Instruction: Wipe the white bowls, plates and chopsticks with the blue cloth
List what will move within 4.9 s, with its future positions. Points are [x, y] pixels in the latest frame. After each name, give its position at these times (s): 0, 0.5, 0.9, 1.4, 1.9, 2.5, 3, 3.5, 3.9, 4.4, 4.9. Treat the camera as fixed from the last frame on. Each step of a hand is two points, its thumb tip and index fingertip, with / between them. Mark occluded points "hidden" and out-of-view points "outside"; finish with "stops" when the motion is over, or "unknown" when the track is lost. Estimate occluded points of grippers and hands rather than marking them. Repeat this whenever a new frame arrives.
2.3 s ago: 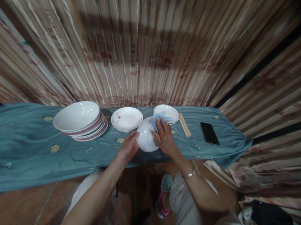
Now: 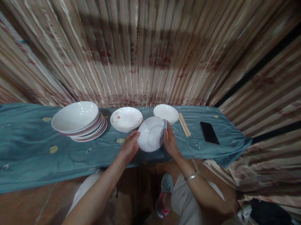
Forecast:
small plain white plate: [151, 134] [149, 134] [149, 134] [150, 133] [150, 134] [151, 133] [152, 134] [151, 134] [150, 134] [146, 130] [144, 128]
blue cloth: [164, 127] [162, 131] [157, 133] [153, 131] [152, 131] [152, 132] [154, 122] [163, 125] [162, 130] [155, 138] [145, 149]
left hand: [141, 133]/[141, 131] [139, 132]/[139, 131] [140, 132]/[139, 130] [141, 132]/[140, 129] [141, 131]/[141, 130] [141, 132]/[141, 130] [144, 133]/[144, 132] [142, 133]/[142, 132] [140, 132]/[139, 131] [136, 127]/[133, 129] [135, 127]/[132, 128]
right hand: [165, 131]/[167, 122] [158, 142]/[163, 130] [151, 148]/[154, 134] [148, 147]/[149, 132] unknown

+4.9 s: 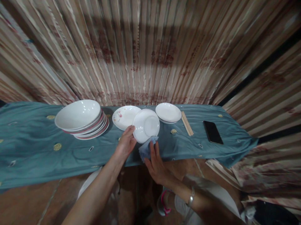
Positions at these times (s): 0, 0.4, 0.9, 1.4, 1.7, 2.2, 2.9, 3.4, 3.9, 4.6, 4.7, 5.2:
small plain white plate: [146, 126] [148, 128] [150, 129] [154, 128] [150, 129] [154, 131] [165, 139] [163, 142] [160, 135] [158, 138] [159, 140] [159, 140]
blue cloth: [147, 148] [143, 143] [140, 139] [141, 132] [155, 120] [168, 121] [178, 133] [176, 134] [175, 130] [168, 132] [167, 132] [159, 127]
left hand: [137, 125]/[134, 127] [138, 126]/[136, 127] [140, 129]/[139, 129] [137, 127]/[139, 127] [145, 131]/[143, 128] [148, 135]/[145, 132] [162, 148]/[159, 146] [164, 154]/[167, 156] [156, 146]/[144, 128] [149, 143]/[149, 139] stops
right hand: [145, 159]/[151, 143] [138, 167]/[139, 150] [139, 160]/[136, 148] [141, 147]/[138, 135] [154, 130]/[156, 116] [171, 119]/[166, 119] [179, 124]/[174, 132] [175, 135]/[174, 136] [175, 133]/[173, 134] [172, 134]/[168, 131] [171, 133]/[167, 130] [163, 130]/[159, 125]

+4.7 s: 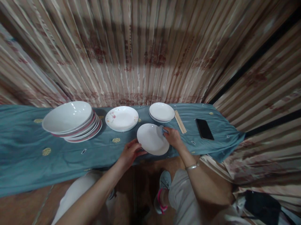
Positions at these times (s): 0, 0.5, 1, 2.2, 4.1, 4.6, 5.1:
small plain white plate: [153, 139] [153, 140] [153, 140] [153, 137] hidden [162, 109] [162, 111]
blue cloth: [161, 131] [153, 127] [140, 131] [166, 140] hidden [167, 127] [153, 127]
right hand: [165, 133]/[161, 129] [157, 130]/[153, 125] [144, 136]/[137, 132] [170, 142]/[167, 143] unknown

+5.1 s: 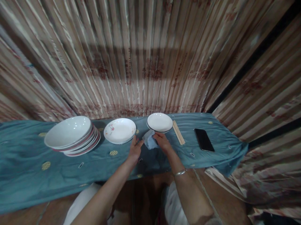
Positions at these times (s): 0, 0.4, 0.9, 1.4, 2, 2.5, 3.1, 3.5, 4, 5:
blue cloth: [150, 139] [140, 138] [136, 139] [136, 139] [136, 141] [135, 144] [144, 141] [147, 143] [138, 141] [141, 164]
white plate with red flower pattern: [120, 130] [120, 130] [120, 131] [120, 131] [119, 132] [117, 133] [135, 150] [142, 154] stops
left hand: [143, 140]/[139, 135] [118, 149]/[114, 145] unknown
right hand: [153, 135]/[151, 138] [143, 134]/[140, 135] [135, 129]/[134, 130] [134, 132]/[134, 131] [135, 136]/[135, 132] [136, 138]/[135, 136] [145, 143]/[143, 138] [147, 146]/[146, 140] [139, 144]/[137, 136] [137, 164]/[135, 164]

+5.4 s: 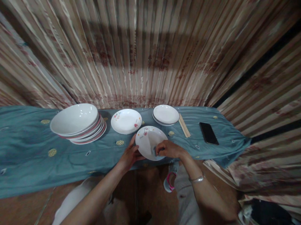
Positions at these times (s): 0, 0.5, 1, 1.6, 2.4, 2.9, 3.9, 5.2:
blue cloth: [156, 151] [160, 133] [148, 130] [146, 152] [160, 139] [149, 134] [154, 151] [145, 131]
right hand: [159, 154]/[157, 157] [163, 136]/[157, 134] [151, 131]/[146, 126] [143, 149]/[140, 147] [161, 140]/[158, 141] [150, 138]/[146, 132] [157, 157]/[154, 158] [145, 136]/[142, 129]

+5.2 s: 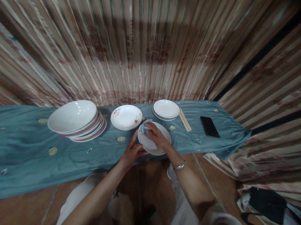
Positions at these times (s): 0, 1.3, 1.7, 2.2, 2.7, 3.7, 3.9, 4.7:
blue cloth: [146, 127] [151, 148] [161, 144] [162, 130] [157, 125] [141, 130] [140, 131] [150, 151]
right hand: [146, 132]/[143, 125] [157, 152]/[152, 154] [165, 148]/[161, 149] [167, 133]/[162, 132] [161, 126]/[156, 122] [144, 131]/[138, 127] [142, 134]/[138, 132] [152, 153]/[150, 153]

